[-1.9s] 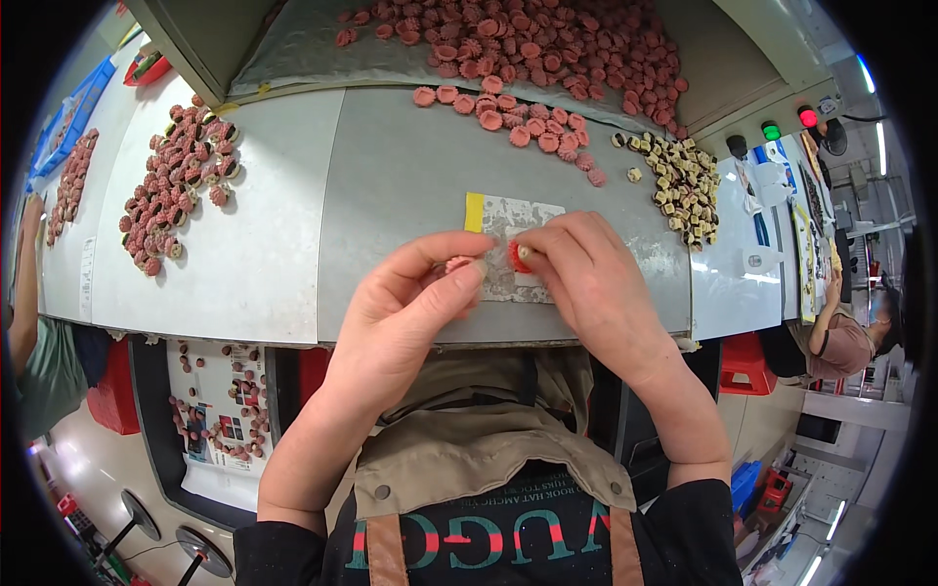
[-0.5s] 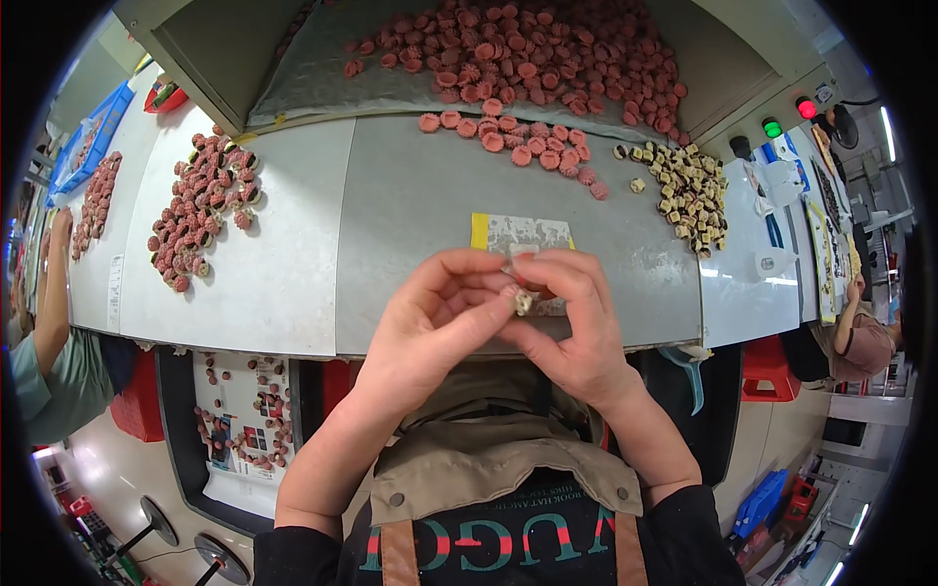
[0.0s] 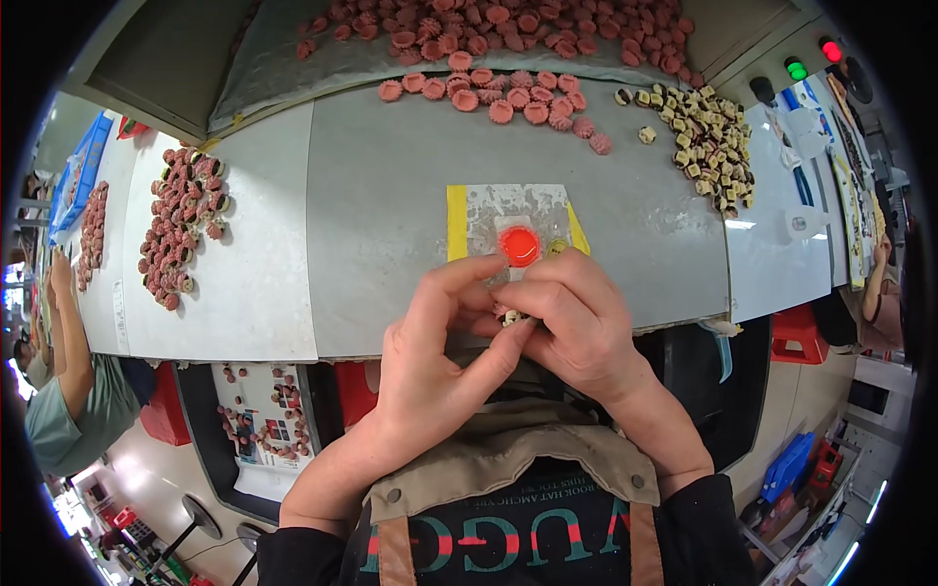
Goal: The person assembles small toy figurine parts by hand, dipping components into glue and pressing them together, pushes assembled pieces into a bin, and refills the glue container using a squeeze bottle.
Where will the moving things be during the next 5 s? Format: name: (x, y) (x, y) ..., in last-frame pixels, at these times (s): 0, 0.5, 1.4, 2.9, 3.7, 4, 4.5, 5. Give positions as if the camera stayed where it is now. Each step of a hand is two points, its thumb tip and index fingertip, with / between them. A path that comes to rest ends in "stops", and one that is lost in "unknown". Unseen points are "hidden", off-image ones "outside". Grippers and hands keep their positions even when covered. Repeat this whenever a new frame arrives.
pink toy cap: (500, 111) (500, 111) (419, 200) (458, 249) (500, 262) (499, 264) (494, 280) (498, 298)
cream and brown figurine head: (646, 135) (646, 135) (627, 202) (524, 250) (517, 262) (511, 270) (501, 287) (500, 311)
left hand: (516, 334)/(490, 258) (327, 237)/(320, 210) (423, 208)/(434, 177) (428, 273)/(439, 221) (476, 289)/(484, 245) (484, 282)/(498, 250) (488, 292)/(499, 258) (510, 339)/(483, 249)
right hand: (503, 323)/(508, 293) (647, 201)/(655, 168) (641, 212)/(627, 199) (529, 265)/(517, 243) (508, 289)/(506, 254) (509, 293)/(519, 261) (495, 307)/(509, 276) (490, 322)/(510, 290)

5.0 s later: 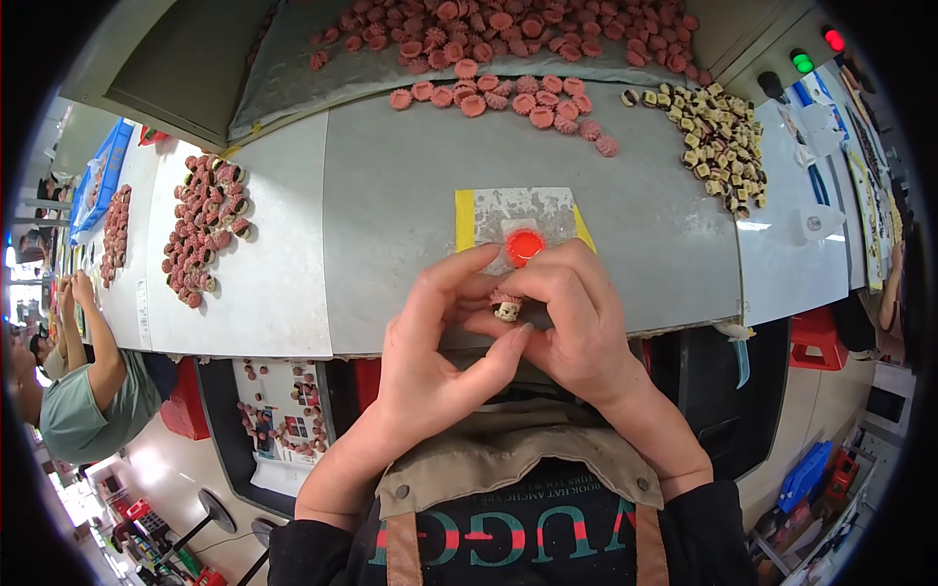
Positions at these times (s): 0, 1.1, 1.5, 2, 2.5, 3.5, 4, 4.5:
pink toy cap: hidden hidden hidden (462, 254) (440, 253) (462, 253) (471, 258) (514, 309)
cream and brown figurine head: (629, 97) (642, 167) (646, 195) (650, 204) (551, 250) (526, 240) (507, 254) (535, 311)
left hand: (513, 338)/(486, 250) (405, 135)/(403, 102) (419, 158)/(411, 147) (431, 252)/(465, 220) (408, 254)/(446, 217) (427, 252)/(466, 223) (455, 277)/(460, 237) (504, 315)/(493, 236)
right hand: (495, 321)/(511, 289) (637, 110)/(630, 88) (648, 206)/(651, 191) (658, 209)/(654, 192) (555, 260)/(545, 235) (510, 260)/(505, 227) (485, 274)/(489, 242) (495, 328)/(497, 282)

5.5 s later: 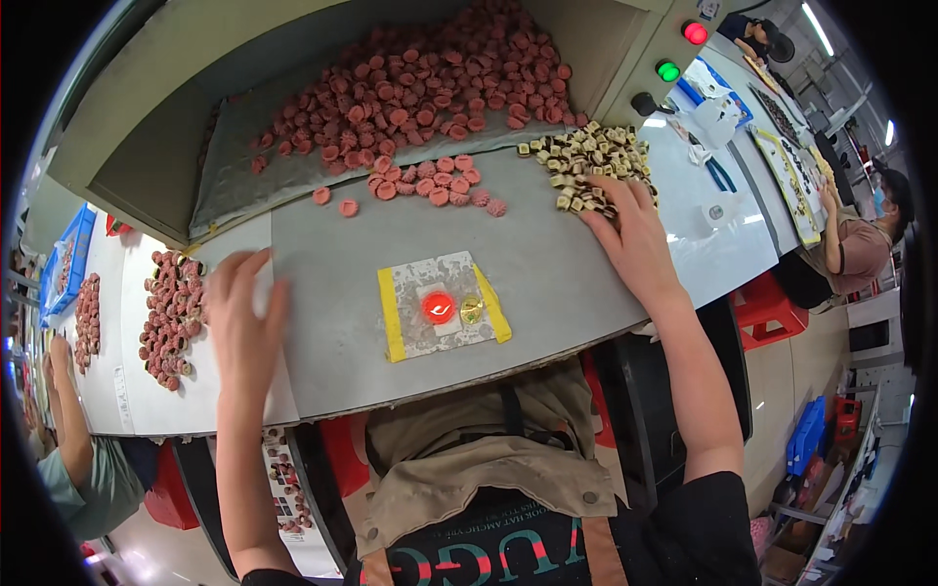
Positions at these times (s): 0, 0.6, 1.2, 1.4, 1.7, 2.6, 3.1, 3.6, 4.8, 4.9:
pink toy cap: hidden hidden (385, 318) (385, 329) (383, 328) (375, 333) (387, 329) (403, 328) (437, 347) (435, 346)
cream and brown figurine head: hidden (530, 213) (492, 277) (489, 280) (472, 282) (415, 322) (425, 302) (414, 324) (443, 354) (441, 353)
bunch of cream and brown figurine heads: (594, 193) (503, 180) stops
left hand: (279, 283)/(268, 254) (365, 249)/(361, 232) (362, 320)/(384, 289) (361, 331)/(389, 303) (363, 331)/(383, 300) (350, 340)/(372, 304) (365, 333)/(386, 304) (399, 346)/(401, 313) (460, 367)/(419, 301) (456, 365)/(417, 302)
right hand: (589, 214)/(595, 183) (536, 221)/(536, 207) (496, 289)/(487, 267) (503, 287)/(493, 268) (486, 292)/(476, 275) (434, 323)/(414, 312) (439, 308)/(426, 294) (422, 337)/(416, 315) (431, 362)/(428, 333) (427, 363)/(425, 331)

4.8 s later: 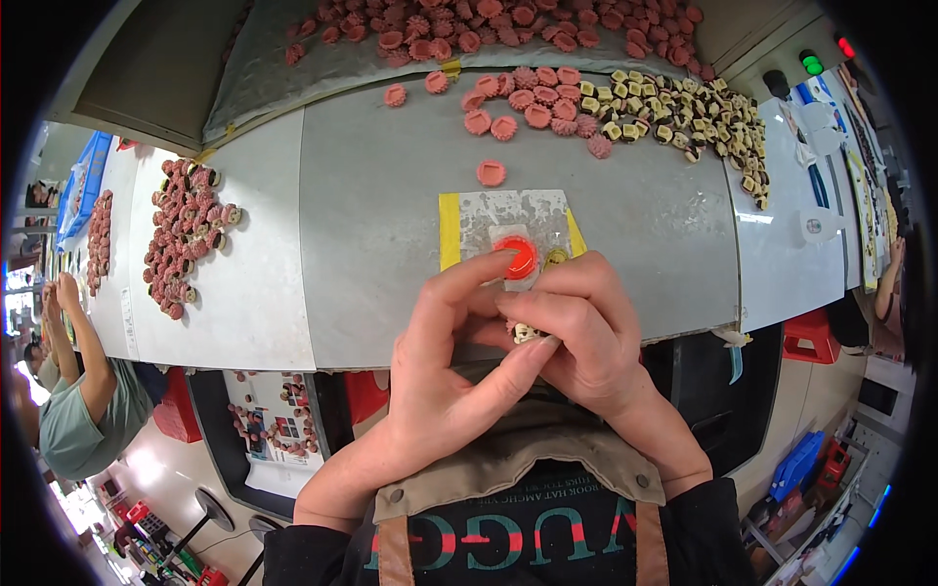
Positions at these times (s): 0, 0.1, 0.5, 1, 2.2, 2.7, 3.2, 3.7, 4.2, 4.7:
left hand: (542, 355)/(504, 254) (538, 352)/(500, 255) (526, 347)/(488, 261) (458, 311)/(437, 249) (551, 403)/(564, 350) (535, 384)/(540, 335) (204, 326)/(189, 319) (174, 312)/(146, 289) (126, 258)/(234, 107) (442, 139)/(444, 129)
right hand: (501, 335)/(511, 305) (496, 336)/(508, 302) (494, 333)/(512, 305) (482, 344)/(505, 328) (693, 288)/(706, 297) (698, 308)/(705, 315) (678, 302)/(679, 289) (678, 304)/(679, 295) (681, 266)/(680, 252) (619, 141)/(618, 127)

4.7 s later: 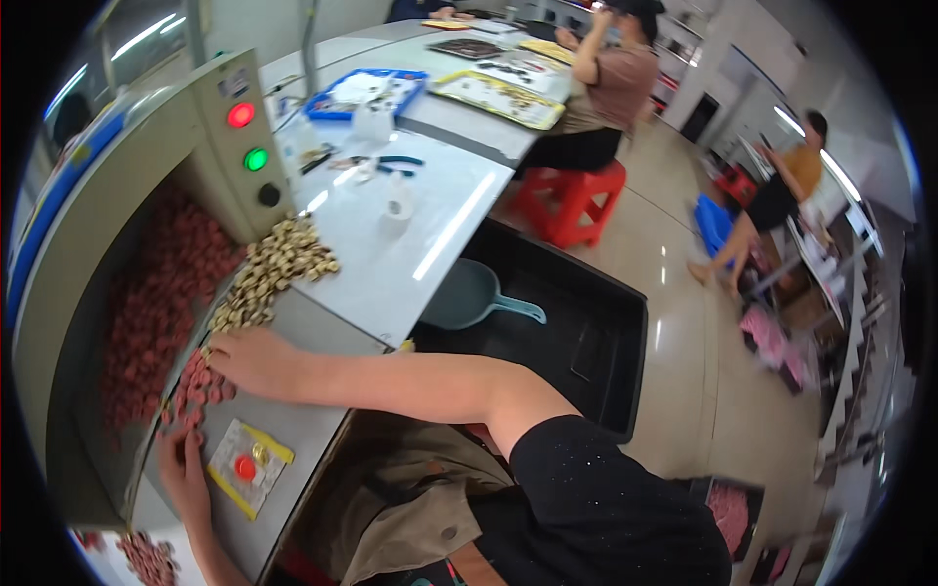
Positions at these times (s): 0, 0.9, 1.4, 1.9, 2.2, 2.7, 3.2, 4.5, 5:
white glue squeeze bottle: (397, 205) (397, 187) (397, 179) (427, 218) (338, 300) (313, 411) (305, 420) (391, 209) (393, 215)
pink toy cap: (203, 436) (203, 436) (203, 436) (203, 436) (203, 436) (203, 436) (203, 436) (193, 419) (179, 469)
left hand: (193, 434)/(192, 427) (255, 572)/(403, 433) (342, 580)/(421, 437) (174, 515)/(198, 437) (166, 540)/(168, 489) (224, 515)/(207, 501) (221, 517)/(200, 500) (200, 425)/(189, 411) (180, 470)/(176, 455)
right hand: (228, 368)/(225, 359) (389, 198)/(422, 166) (383, 198)/(407, 189) (399, 213)/(401, 201) (318, 335)/(311, 309) (306, 453)/(287, 420) (300, 450)/(276, 426) (369, 221)/(375, 197) (243, 374)/(235, 367)

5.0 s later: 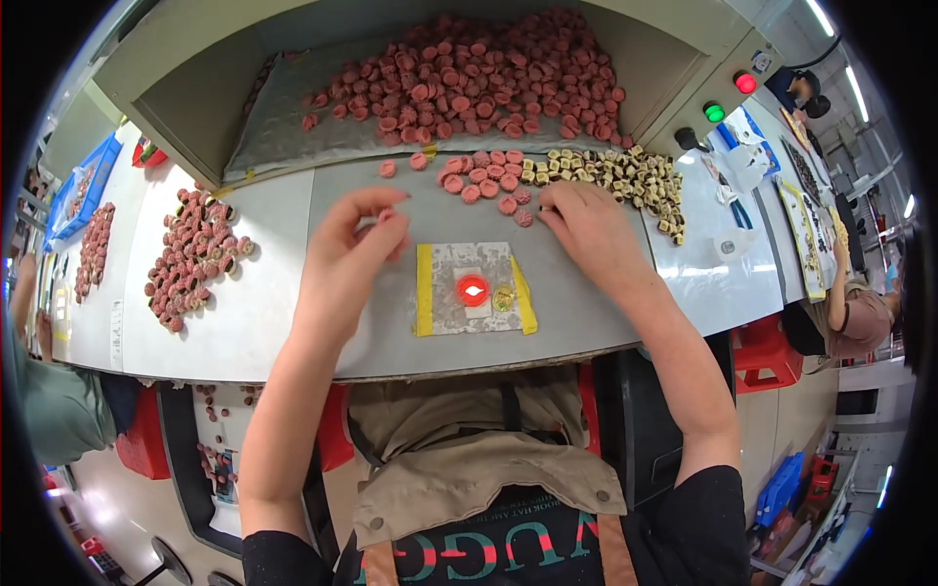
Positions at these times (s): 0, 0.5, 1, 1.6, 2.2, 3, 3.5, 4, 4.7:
pink toy cap: (388, 218) (410, 295) (414, 288) (415, 289) (432, 294) (475, 331) (383, 298) hidden hidden
cream and brown figurine head: (545, 208) (541, 240) (536, 273) (460, 291) (440, 295) (483, 336) (388, 301) hidden hidden
cream and brown figurine head: hidden hidden hidden hidden hidden hidden (566, 197) (561, 218) (536, 273)
left hand: (399, 223)/(400, 205) (381, 296)/(410, 267) (398, 291)/(418, 264) (398, 298)/(415, 269) (415, 296)/(434, 277) (484, 354)/(460, 284) (377, 307)/(376, 283) (447, 189)/(443, 167) (396, 286)/(412, 266)
right hand: (547, 218)/(550, 207) (550, 286)/(541, 269) (551, 280)/(540, 266) (480, 300)/(464, 281) (450, 307)/(446, 283) (468, 346)/(480, 322) (520, 305)/(524, 275) (569, 226)/(571, 214) (554, 279)/(548, 263)

